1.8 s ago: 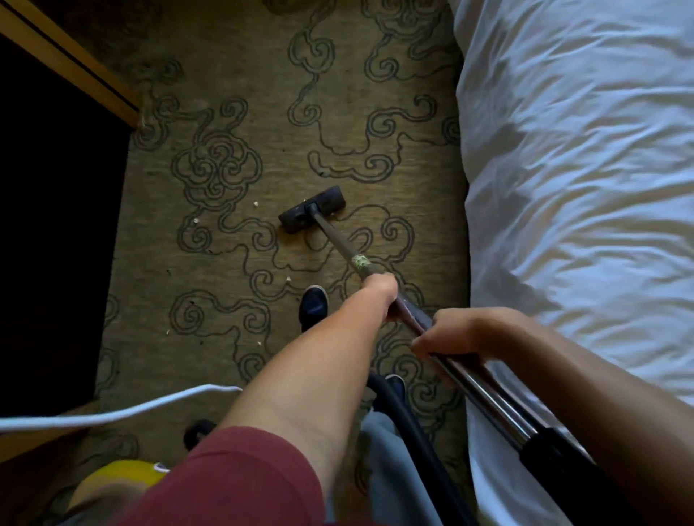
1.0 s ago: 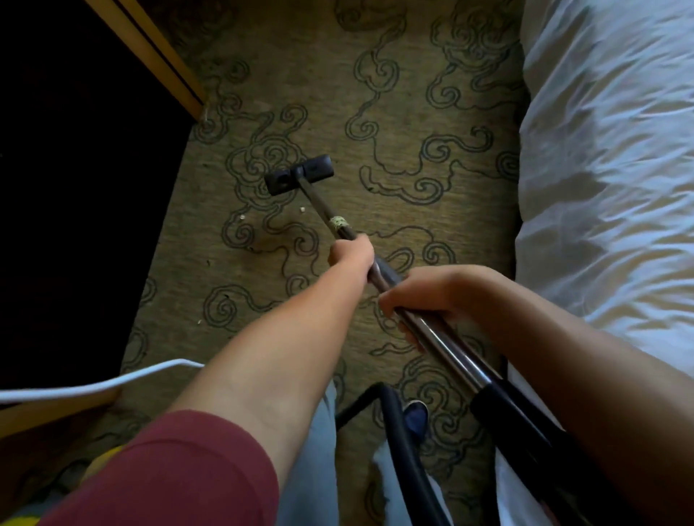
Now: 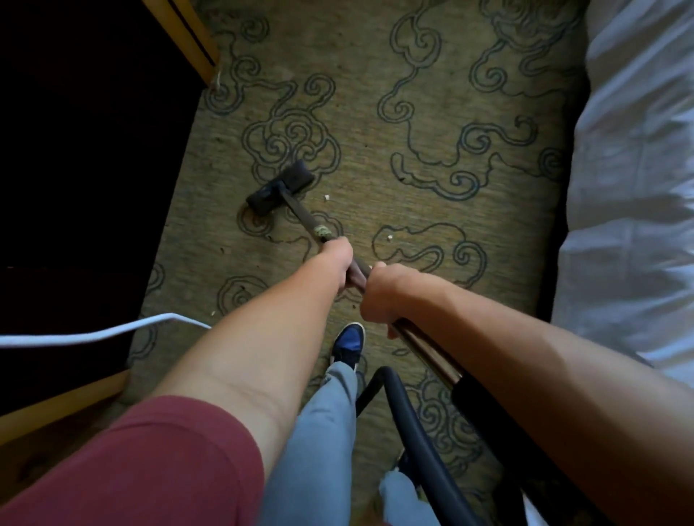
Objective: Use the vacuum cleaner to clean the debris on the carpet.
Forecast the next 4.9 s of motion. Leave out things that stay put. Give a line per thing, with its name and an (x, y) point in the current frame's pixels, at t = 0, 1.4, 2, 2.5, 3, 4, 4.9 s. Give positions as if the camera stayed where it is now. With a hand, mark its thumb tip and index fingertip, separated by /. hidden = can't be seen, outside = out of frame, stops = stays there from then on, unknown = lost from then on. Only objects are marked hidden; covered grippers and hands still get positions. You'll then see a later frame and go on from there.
metal vacuum wand with black floor nozzle: (323, 233) (396, 389) (303, 287) (355, 380) outside outside outside
left hand: (343, 241)/(353, 258) (412, 367)/(423, 386) (329, 290)/(338, 306) (379, 375)/(388, 399) outside outside (255, 518)/outside
right hand: (374, 301)/(376, 282) outside/(476, 521) (339, 374)/(344, 363) (405, 510)/(417, 476) outside outside outside

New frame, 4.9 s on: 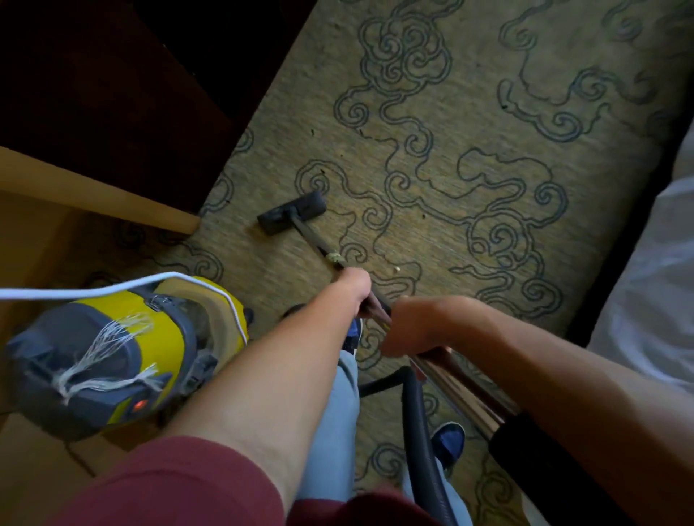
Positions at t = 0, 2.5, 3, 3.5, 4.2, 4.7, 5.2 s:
metal vacuum wand with black floor nozzle: (336, 261) outside outside (280, 413) (193, 286) (189, 223) (240, 225)
right hand: (386, 349)/(404, 340) outside outside outside/(374, 517) (254, 332)/(262, 318) (259, 251)/(272, 246) (296, 267)/(312, 265)

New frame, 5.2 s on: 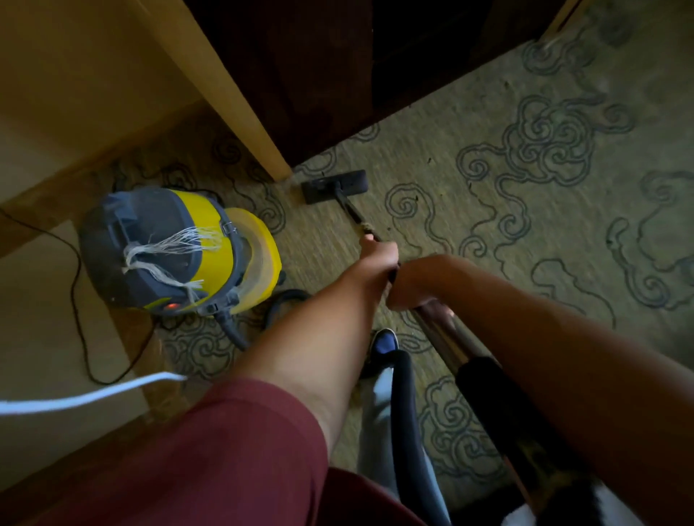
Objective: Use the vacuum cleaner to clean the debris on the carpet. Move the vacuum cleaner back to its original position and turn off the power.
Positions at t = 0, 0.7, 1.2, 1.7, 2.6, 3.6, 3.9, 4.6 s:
metal vacuum wand with black floor nozzle: (368, 230) (347, 411) outside outside (243, 305) (232, 305) (232, 304) (238, 299)
right hand: (401, 299)/(418, 308) (355, 516)/(373, 497) outside outside (251, 383)/(270, 378) (253, 401)/(270, 395) (254, 398)/(274, 392) (262, 394)/(284, 387)

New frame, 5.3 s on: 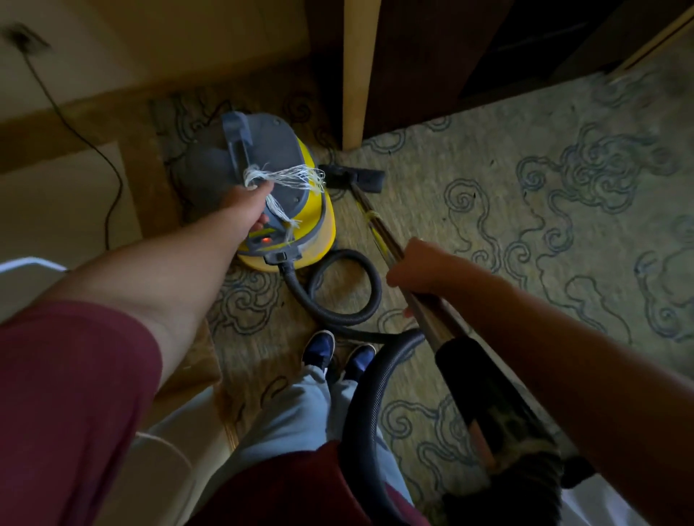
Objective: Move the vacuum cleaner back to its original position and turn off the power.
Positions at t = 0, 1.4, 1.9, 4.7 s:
metal vacuum wand with black floor nozzle: (375, 221) (364, 192) (356, 148) outside
yellow and grey vacuum canister: (258, 187) (260, 214) (247, 210) (185, 142)
left hand: (270, 178)/(268, 204) (254, 144)/(246, 157) (208, 119)/(200, 123) outside/(122, 12)
right hand: (386, 278)/(403, 269) (379, 224)/(380, 227) (373, 187)/(380, 191) outside

